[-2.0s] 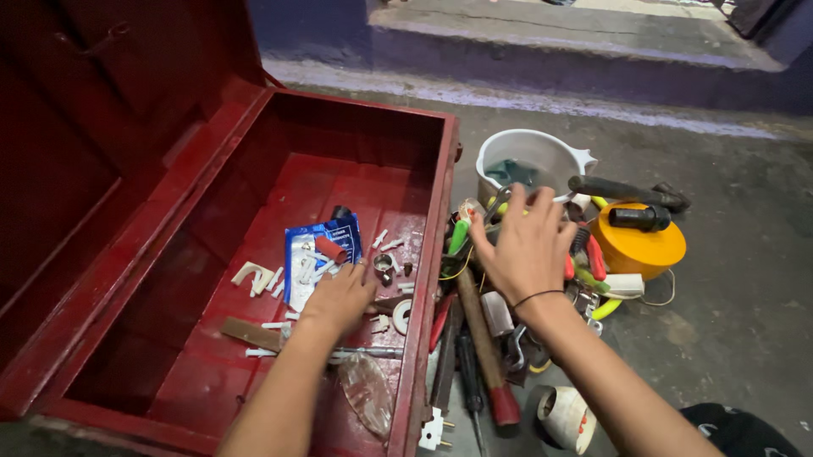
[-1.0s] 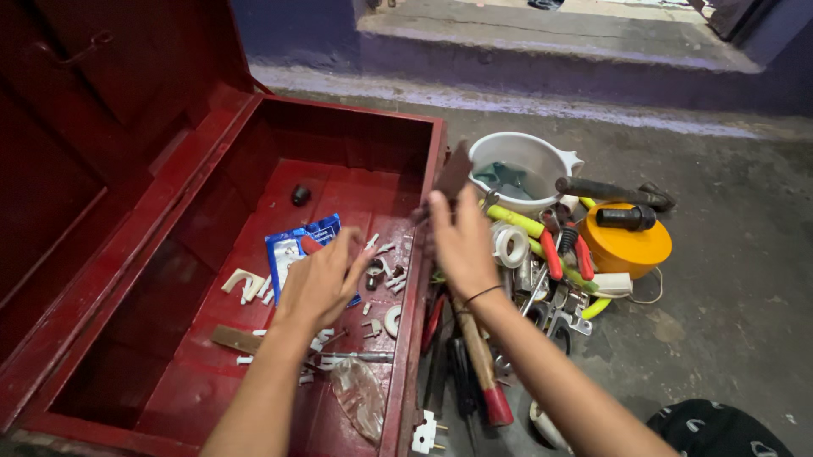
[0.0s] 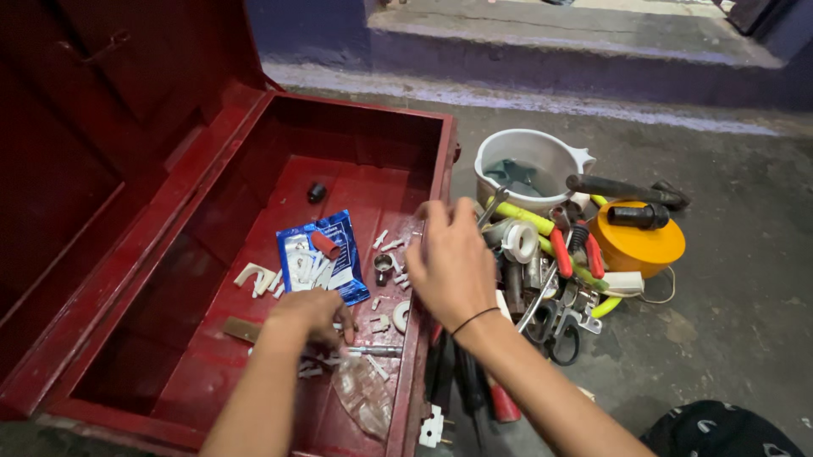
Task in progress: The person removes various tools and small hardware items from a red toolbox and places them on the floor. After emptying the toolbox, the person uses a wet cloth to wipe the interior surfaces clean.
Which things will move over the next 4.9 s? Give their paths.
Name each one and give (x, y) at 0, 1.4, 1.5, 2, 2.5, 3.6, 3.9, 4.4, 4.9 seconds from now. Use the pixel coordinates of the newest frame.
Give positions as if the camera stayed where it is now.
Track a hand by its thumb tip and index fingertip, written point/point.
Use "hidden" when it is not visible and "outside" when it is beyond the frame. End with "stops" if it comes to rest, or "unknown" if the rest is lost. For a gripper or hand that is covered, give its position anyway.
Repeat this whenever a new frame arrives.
steel chisel: (360, 350) (412, 183) (463, 173) hidden hidden hidden (452, 327) stops
file with brown wooden handle: (243, 331) (243, 331) (243, 331) (262, 340) (272, 345) (413, 188) (513, 194) (517, 208) (527, 237)
left hand: (337, 354)/(345, 338) (288, 207)/(313, 212) (283, 216)/(282, 219) (271, 299)/(209, 299) (262, 309)/(188, 316) (320, 254)/(308, 241) (291, 315)/(259, 289) (294, 334)/(280, 308) (327, 293)/(280, 271)
right hand: (416, 242)/(430, 213) (432, 223)/(426, 187) (462, 206)/(471, 177) (480, 240)/(501, 215) (433, 254)/(448, 231) (432, 241)/(440, 211) (504, 262)/(528, 213) (469, 256)/(490, 216) (381, 284)/(383, 262)

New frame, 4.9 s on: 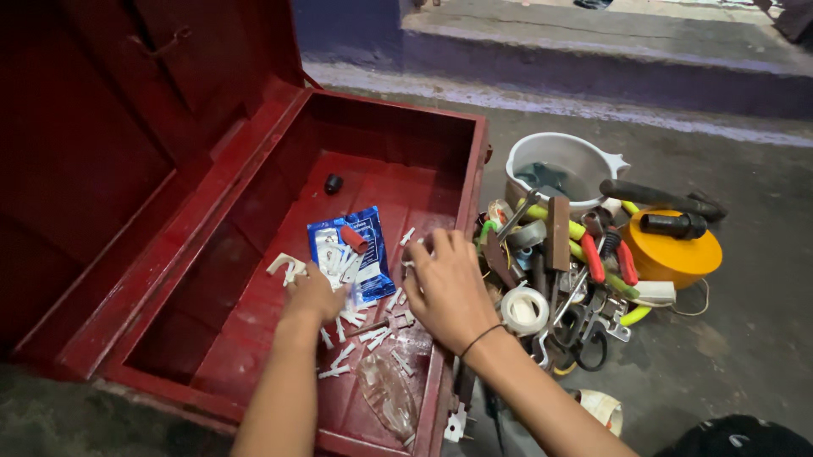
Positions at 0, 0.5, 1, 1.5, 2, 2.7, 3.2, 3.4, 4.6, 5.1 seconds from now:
blue plastic packet: (351, 258) (345, 255) (338, 263) (393, 187) (645, 202) (650, 240) stops
small clear zip bag: (348, 298) (357, 300) (375, 281) (395, 259) (395, 259) (395, 259) hidden hidden (397, 228) (583, 175)
left hand: (354, 286)/(309, 262) (334, 280)/(322, 282) (302, 243)/(287, 241) (336, 239)/(301, 211) (375, 292)/(370, 255) (367, 308)/(370, 287) (353, 270)/(352, 253) (305, 251)/(304, 234) (324, 256)/(326, 237) (440, 213)/(445, 194)
right hand: (413, 276)/(415, 255) (396, 289)/(400, 266) (360, 318)/(365, 244) (442, 202)/(449, 204) (623, 226)/(655, 202) (555, 227)/(578, 207) (370, 251)/(388, 205) (352, 268)/(390, 221) (376, 242)/(383, 227) (550, 188)/(554, 170)

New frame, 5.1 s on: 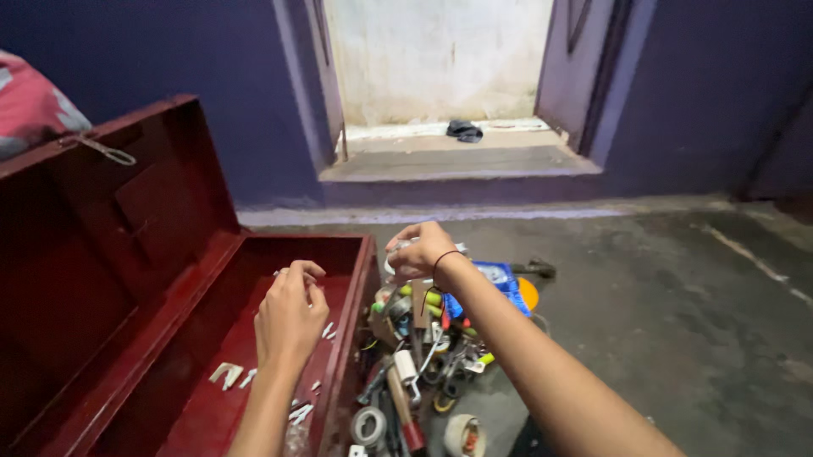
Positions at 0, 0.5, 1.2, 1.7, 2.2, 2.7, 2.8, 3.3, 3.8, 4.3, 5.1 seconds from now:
small clear zip bag: (396, 254) (461, 255) (549, 257) (565, 328) (555, 360) (578, 357) stops
left hand: (310, 285)/(313, 275) (395, 250)/(399, 234) (479, 219)/(484, 207) (518, 245)/(523, 236) (499, 258)/(506, 248) (486, 245)/(494, 235) (471, 251)/(485, 236) (295, 217)/(300, 210) (204, 284)/(206, 277) (207, 288)/(205, 285) (273, 289)/(250, 280)
right hand: (390, 265)/(392, 255) (467, 239)/(467, 230) (542, 265)/(541, 253) (572, 340)/(565, 325) (556, 362)/(563, 331) (545, 305)/(564, 293) (536, 297)/(553, 285) (398, 278)/(401, 273) (281, 299)/(286, 287) (281, 291)/(283, 277) (319, 292)/(321, 276)

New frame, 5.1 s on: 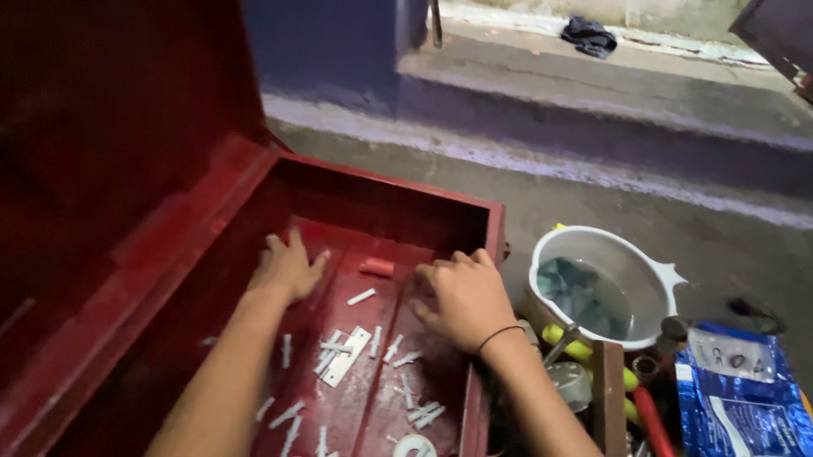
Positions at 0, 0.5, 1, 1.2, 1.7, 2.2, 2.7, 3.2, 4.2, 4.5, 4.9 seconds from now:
small black cap: hidden hidden (377, 260) (389, 232) (525, 311) (669, 395) outside hidden hidden hidden hidden
short red plastic tube: (377, 268) (412, 271) (368, 241) (381, 205) (604, 247) outside outside outside outside stops
left hand: (327, 254)/(293, 228) (415, 285)/(403, 249) (358, 217)/(371, 233) (371, 180)/(397, 203) (644, 269)/(588, 241) outside outside outside (771, 423)/(764, 372) (589, 422)/(577, 365) (288, 392)/(273, 350)
right hand: (419, 309)/(423, 275) (432, 311)/(433, 294) (422, 298)/(428, 220) (417, 307)/(450, 197) (648, 251)/(583, 240) outside outside outside (732, 369)/(759, 332) (594, 370)/(602, 336) (334, 371)/(341, 330)

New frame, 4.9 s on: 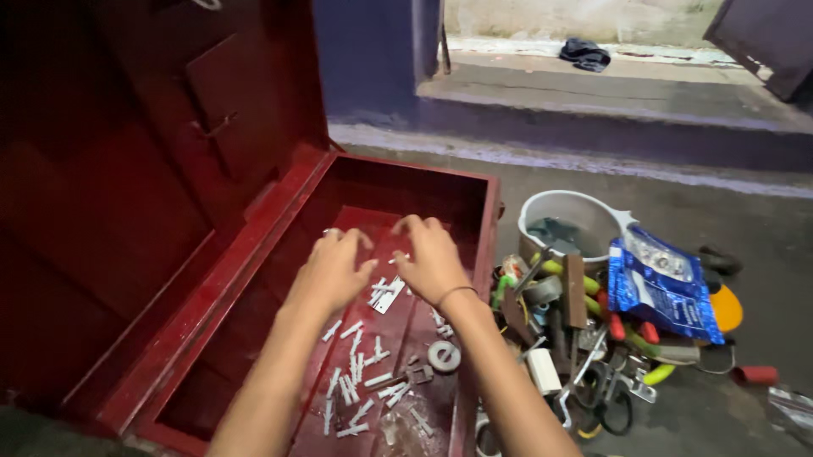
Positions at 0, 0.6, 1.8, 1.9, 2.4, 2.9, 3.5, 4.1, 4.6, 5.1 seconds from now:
blue plastic packet: (659, 283) (659, 283) (717, 283) (761, 305) (768, 342) stops
cream U-shaped plastic clip: (318, 316) (322, 315) (678, 289) (710, 316) (691, 377) (677, 382) stops
white rectangular plate with holes: (387, 294) (387, 294) (387, 294) (387, 294) (387, 294) (387, 294) (393, 286) (398, 277) (390, 264) (475, 211)
left hand: (370, 266)/(359, 245) (334, 324)/(311, 298) (617, 288)/(627, 241) (639, 297)/(652, 257) (665, 311)/(677, 280) (607, 263)/(611, 241) (405, 261)/(401, 252) (404, 287)/(381, 265) (395, 265)/(380, 262) (477, 213)/(461, 208)
right hand: (395, 253)/(399, 230) (342, 315)/(341, 290) (672, 279)/(669, 281) (705, 303)/(701, 306) (687, 363)/(704, 368) (647, 281)/(663, 271) (449, 241)/(446, 233) (425, 275)/(427, 257) (429, 279)/(429, 263) (469, 242)/(491, 216)

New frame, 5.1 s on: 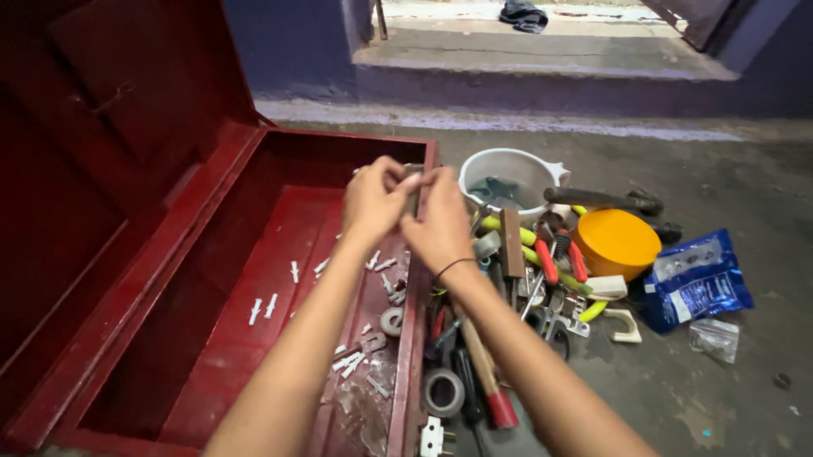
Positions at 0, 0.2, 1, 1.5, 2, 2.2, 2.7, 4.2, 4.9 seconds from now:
white rectangular plate with holes: (413, 178) (479, 180) (627, 309) (621, 332) stops
small white tape roll: (393, 321) (393, 321) (393, 321) (393, 321) (393, 321) (393, 321) (393, 321) (384, 304) (364, 209)
left hand: (416, 179)/(399, 176) (491, 181)/(471, 175) (630, 279)/(617, 250) (606, 268)/(599, 240) (442, 222)/(439, 200) (377, 231)/(371, 215) (314, 252)/(309, 235) (386, 313)/(388, 276) (359, 216)/(356, 219)
right hand: (409, 211)/(429, 180) (457, 217)/(482, 187) (637, 282)/(623, 293) (634, 264)/(660, 271) (448, 211)/(456, 205) (384, 229)/(389, 218) (386, 210)/(384, 201) (401, 229)/(406, 212) (398, 251)/(408, 221)

